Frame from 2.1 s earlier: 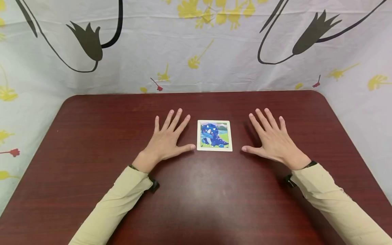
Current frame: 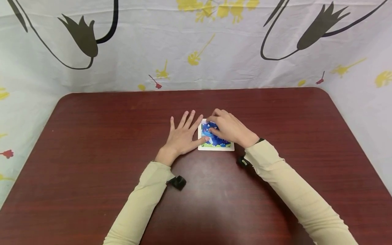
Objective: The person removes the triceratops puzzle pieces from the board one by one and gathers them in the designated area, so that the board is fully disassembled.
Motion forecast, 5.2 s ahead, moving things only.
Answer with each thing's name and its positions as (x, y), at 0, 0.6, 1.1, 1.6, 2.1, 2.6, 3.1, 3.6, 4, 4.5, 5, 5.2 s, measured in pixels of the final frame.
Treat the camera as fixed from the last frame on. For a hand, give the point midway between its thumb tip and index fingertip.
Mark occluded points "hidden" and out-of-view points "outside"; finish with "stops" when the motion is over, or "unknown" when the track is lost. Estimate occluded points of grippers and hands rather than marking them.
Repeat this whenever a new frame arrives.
pink and blue corner puzzle piece: (206, 126) (206, 126) (205, 126) (205, 126) (205, 125) (228, 116) (239, 124) (236, 124) stops
right hand: (211, 126) (209, 126) (208, 127) (208, 127) (208, 127) (233, 118) (244, 125) (241, 124) (240, 124) (243, 119) (214, 128) (213, 129)

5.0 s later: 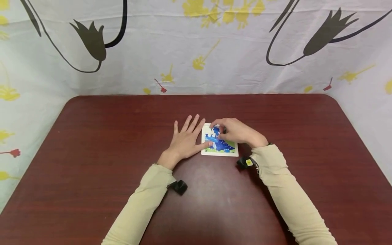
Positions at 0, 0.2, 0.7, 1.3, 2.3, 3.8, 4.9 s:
blue and lilac edge puzzle piece: (217, 129) (217, 129) (218, 129) (219, 128) (255, 125) (251, 128) hidden
right hand: (218, 132) (217, 133) (218, 133) (219, 131) (260, 127) (246, 128) (231, 131)

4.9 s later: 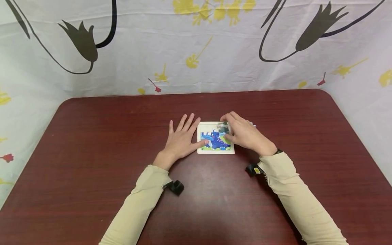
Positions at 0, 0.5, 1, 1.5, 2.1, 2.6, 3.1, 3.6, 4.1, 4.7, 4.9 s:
green and teal corner puzzle piece: (223, 127) (228, 124) (263, 116) (262, 125) stops
right hand: (227, 129) (234, 124) (268, 117) (268, 125) (267, 127) (267, 126) (264, 123) (220, 139) (211, 140) stops

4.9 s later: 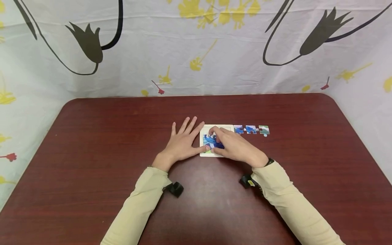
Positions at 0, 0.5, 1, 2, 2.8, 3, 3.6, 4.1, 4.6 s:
light blue edge puzzle piece: (208, 140) (208, 139) (209, 139) (227, 130) (245, 143) (245, 144) (243, 143) stops
right hand: (214, 142) (214, 140) (214, 140) (231, 130) (250, 142) (251, 143) (249, 143) stops

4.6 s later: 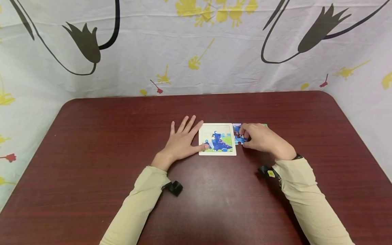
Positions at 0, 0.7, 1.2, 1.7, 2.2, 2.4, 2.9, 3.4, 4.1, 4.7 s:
right hand: (246, 140) (245, 140) (245, 138) (228, 141) (223, 140) stops

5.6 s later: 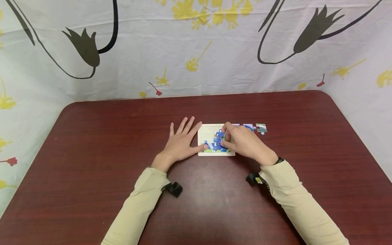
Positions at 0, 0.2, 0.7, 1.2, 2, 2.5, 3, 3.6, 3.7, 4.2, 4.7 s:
dark blue puzzle piece: (219, 136) (220, 138) (229, 133) (251, 138) (252, 142) stops
right hand: (225, 139) (225, 141) (235, 136) (257, 140) (258, 143) stops

